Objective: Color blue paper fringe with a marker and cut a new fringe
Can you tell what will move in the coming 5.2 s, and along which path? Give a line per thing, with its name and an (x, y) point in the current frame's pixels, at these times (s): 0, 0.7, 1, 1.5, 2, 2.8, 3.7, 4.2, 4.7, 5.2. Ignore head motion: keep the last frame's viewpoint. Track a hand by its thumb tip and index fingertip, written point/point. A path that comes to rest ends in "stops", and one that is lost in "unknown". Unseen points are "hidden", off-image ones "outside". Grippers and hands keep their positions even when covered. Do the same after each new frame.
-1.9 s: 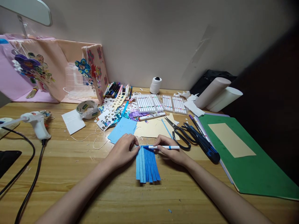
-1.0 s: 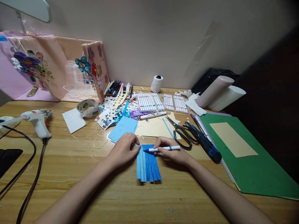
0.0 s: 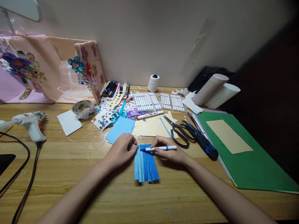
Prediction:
blue paper fringe: (146, 163) (146, 163) (146, 162) (146, 163) (147, 164) (146, 163) (144, 154) stops
left hand: (137, 146)/(136, 146) (137, 145)/(136, 146) (137, 146)/(136, 146) (137, 146)/(136, 146) (137, 146)/(136, 146) (137, 146)/(136, 146) (136, 139)/(134, 141) stops

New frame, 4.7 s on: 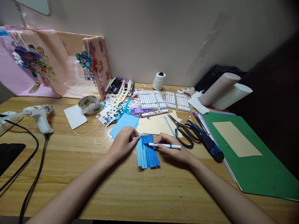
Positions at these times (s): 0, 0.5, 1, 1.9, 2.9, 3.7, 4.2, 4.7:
blue marker with white barrel: (163, 146) (163, 145) (163, 145) (163, 147) (161, 147) (162, 151) (162, 152) (163, 154)
right hand: (157, 146)/(157, 147) (157, 145)/(158, 147) (157, 145)/(159, 147) (158, 148)/(157, 148) (156, 148)/(156, 148) (157, 153)/(156, 152) (158, 155)/(157, 155) (158, 157)/(158, 158)

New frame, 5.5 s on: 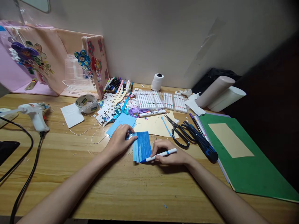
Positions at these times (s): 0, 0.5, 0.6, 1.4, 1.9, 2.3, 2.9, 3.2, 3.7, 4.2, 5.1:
blue marker with white barrel: (159, 156) (160, 155) (159, 154) (159, 147) (158, 146) (159, 152) (158, 150) (158, 154) (159, 154) (159, 147) (159, 154)
right hand: (154, 159)/(153, 159) (154, 158)/(154, 158) (154, 158)/(154, 158) (153, 146)/(153, 149) (153, 146)/(153, 149) (153, 151)/(153, 153) (153, 151)/(153, 153) (153, 155)/(153, 156) (153, 154)/(155, 156) (153, 147)/(154, 149) (154, 156)/(156, 158)

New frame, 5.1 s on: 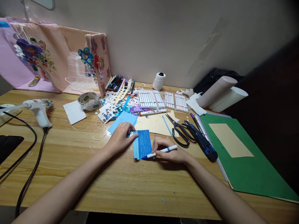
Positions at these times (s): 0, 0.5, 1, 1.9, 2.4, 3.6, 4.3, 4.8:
blue paper fringe: (143, 144) (143, 144) (142, 144) (142, 145) (143, 144) (149, 160) (146, 154) (146, 154)
blue marker with white barrel: (160, 152) (159, 152) (160, 152) (159, 153) (161, 151) (167, 124) (159, 140) (157, 143)
small marker cap: (131, 133) (131, 133) (131, 133) (131, 134) (131, 133) (128, 140) hidden hidden
left hand: (138, 134)/(135, 132) (138, 134)/(135, 132) (138, 135)/(135, 132) (138, 135)/(135, 132) (138, 134)/(135, 133) (137, 145)/(132, 149) (140, 139)/(136, 139) (138, 139)/(136, 139)
right hand: (154, 154)/(156, 156) (154, 154)/(155, 155) (153, 153)/(154, 155) (154, 155)/(153, 155) (155, 151)/(155, 153) (175, 126)/(171, 126) (156, 139)/(154, 139) (153, 143)/(152, 143)

